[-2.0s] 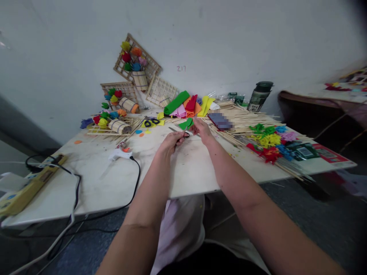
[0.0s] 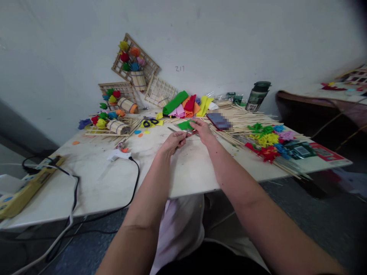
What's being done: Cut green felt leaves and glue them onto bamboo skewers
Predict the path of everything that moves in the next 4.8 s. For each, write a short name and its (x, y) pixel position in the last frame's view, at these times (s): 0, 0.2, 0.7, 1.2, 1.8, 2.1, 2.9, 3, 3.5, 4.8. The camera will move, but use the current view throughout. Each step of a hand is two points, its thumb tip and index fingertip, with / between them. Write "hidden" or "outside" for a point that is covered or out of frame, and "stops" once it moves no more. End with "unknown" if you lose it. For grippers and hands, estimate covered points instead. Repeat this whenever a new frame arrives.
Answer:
left hand: (188, 134)/(190, 137) (188, 134)/(190, 137) (188, 134)/(191, 137) (188, 133)/(189, 137) (187, 133)/(187, 137) (187, 133)/(185, 138) (185, 132)/(184, 140) (185, 132)/(184, 141) (186, 132)/(185, 139) (186, 132)/(186, 138)

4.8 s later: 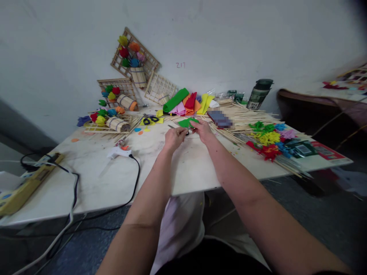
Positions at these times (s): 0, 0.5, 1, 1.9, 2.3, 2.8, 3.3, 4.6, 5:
bamboo skewer with green felt leaf: (189, 129) (189, 129) (189, 127) (182, 120) (172, 130) (179, 119) (186, 119) (148, 106) (75, 93)
left hand: (187, 130)/(187, 136) (187, 130)/(186, 139) (189, 131)/(187, 135) (183, 124)/(186, 127) (172, 121)/(176, 122) (180, 120)/(181, 129) (178, 121)/(182, 132) (148, 108)/(149, 109) (94, 97)/(98, 102)

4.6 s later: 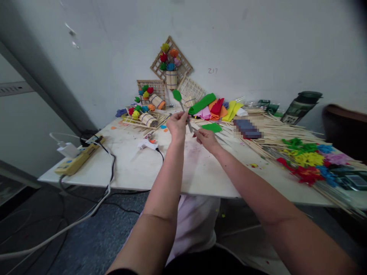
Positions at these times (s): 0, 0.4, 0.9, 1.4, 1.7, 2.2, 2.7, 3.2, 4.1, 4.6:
bamboo skewer with green felt leaf: (182, 106) (131, 90) (142, 96) (161, 95) (188, 116) (191, 124) stops
white hot glue gun: (149, 144) hidden hidden hidden (224, 115) (217, 126) (215, 127) stops
left hand: (182, 108)/(182, 109) (144, 95)/(144, 99) (150, 103)/(149, 107) (169, 102)/(168, 105) (189, 120)/(189, 122) (193, 128)/(191, 130) (195, 129)/(193, 131) stops
right hand: (193, 132)/(194, 139) (183, 138)/(186, 140) (146, 145)/(148, 141) unknown

